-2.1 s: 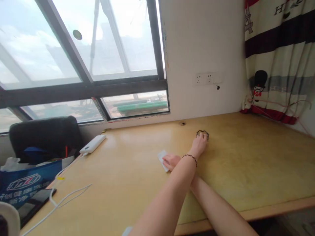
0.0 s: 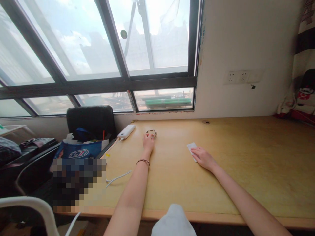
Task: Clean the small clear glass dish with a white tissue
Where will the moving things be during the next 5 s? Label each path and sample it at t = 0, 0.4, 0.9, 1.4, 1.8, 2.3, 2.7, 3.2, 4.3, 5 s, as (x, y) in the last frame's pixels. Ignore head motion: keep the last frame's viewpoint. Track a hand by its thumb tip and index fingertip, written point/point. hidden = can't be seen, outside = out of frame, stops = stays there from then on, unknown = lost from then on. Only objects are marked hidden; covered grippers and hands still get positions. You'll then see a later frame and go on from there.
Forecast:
white tissue: (193, 151) (194, 152) (164, 153) (147, 156) (147, 156) (147, 155) (147, 155) (147, 155) (147, 155) (187, 148)
left hand: (153, 138)/(153, 136) (189, 151)/(190, 146) (180, 160)/(175, 155) (163, 161)/(158, 156) (165, 159)/(161, 152) unknown
right hand: (194, 155)/(190, 152) (198, 154)/(193, 149) (220, 149)/(215, 147) (218, 149)/(214, 148) (218, 149)/(214, 149) (189, 153)/(189, 156) (184, 151)/(181, 152) (187, 154)/(183, 154) (190, 156)/(186, 157) (192, 151)/(190, 149)

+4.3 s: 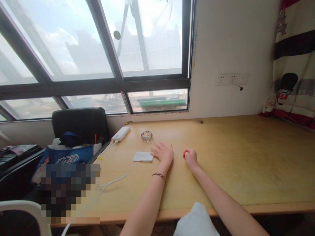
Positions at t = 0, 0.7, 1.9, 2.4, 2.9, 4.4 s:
small clear glass dish: (147, 136) (147, 136) (147, 136) (147, 137) (176, 139) (181, 148)
white tissue: (143, 157) (184, 148) (187, 149) (180, 152) hidden (184, 154)
left hand: (171, 145)/(162, 142) (180, 151)/(179, 148) (171, 142)/(173, 143) (151, 139)/(150, 138) (176, 147)/(176, 145) (181, 150)/(179, 146)
right hand: (186, 155)/(183, 157) (188, 150)/(187, 148) (192, 145)/(193, 146) (187, 148)/(186, 148) unknown

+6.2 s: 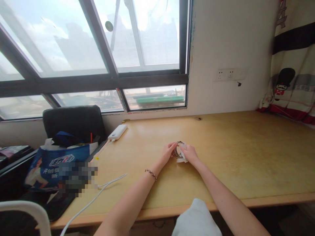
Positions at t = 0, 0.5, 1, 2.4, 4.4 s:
left hand: (177, 144)/(180, 148) (179, 145)/(182, 143) (174, 142)/(180, 146) (173, 142)/(178, 150) (173, 143)/(174, 151)

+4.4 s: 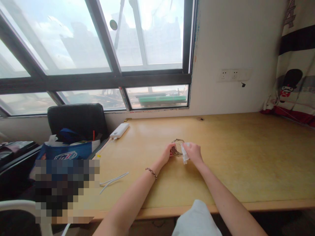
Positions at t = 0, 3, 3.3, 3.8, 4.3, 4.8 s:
small clear glass dish: (178, 147) (178, 145) (176, 144) (186, 144) (189, 144) (184, 147)
white tissue: (185, 153) (176, 146) (173, 144) (175, 145) (178, 145) (178, 144)
left hand: (174, 143)/(175, 150) (177, 149)/(180, 149) (173, 149)/(176, 150) (177, 148)/(179, 143) (181, 147)/(182, 139) (178, 143)/(180, 138)
right hand: (184, 144)/(186, 151) (180, 148)/(181, 147) (184, 144)/(182, 143) (191, 143)/(190, 140) (194, 142)/(194, 140) (190, 143)/(190, 142)

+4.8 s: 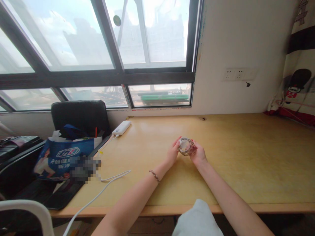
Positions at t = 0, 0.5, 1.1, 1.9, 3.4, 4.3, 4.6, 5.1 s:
small clear glass dish: (186, 146) (187, 147) (186, 148) hidden (192, 145) (185, 146) (183, 147) (184, 144)
white tissue: (180, 143) (181, 143) (180, 143) (184, 142) (189, 146) (180, 154) (181, 155) (179, 150)
left hand: (180, 142)/(182, 137) (182, 144)/(185, 138) (182, 142)/(186, 142) (186, 149)/(190, 143) (191, 156)/(197, 148) (180, 143)/(184, 144) (182, 145)/(183, 144) (177, 141)/(180, 140)

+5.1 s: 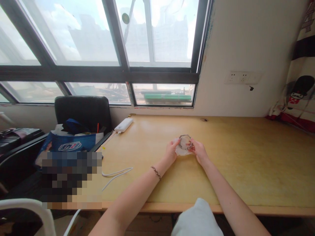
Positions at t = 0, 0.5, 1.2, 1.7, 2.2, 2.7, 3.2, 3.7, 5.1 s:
white tissue: (182, 149) (179, 141) (182, 138) (184, 136) (184, 138) (181, 139) (183, 140) (179, 138) (179, 135)
left hand: (180, 140)/(182, 139) (186, 150)/(193, 147) (186, 149)/(189, 142) (187, 148)/(190, 140) (190, 151)/(189, 146) (190, 152)/(185, 147) (189, 152)/(192, 149) (185, 148)/(180, 148) (182, 146)/(184, 141)

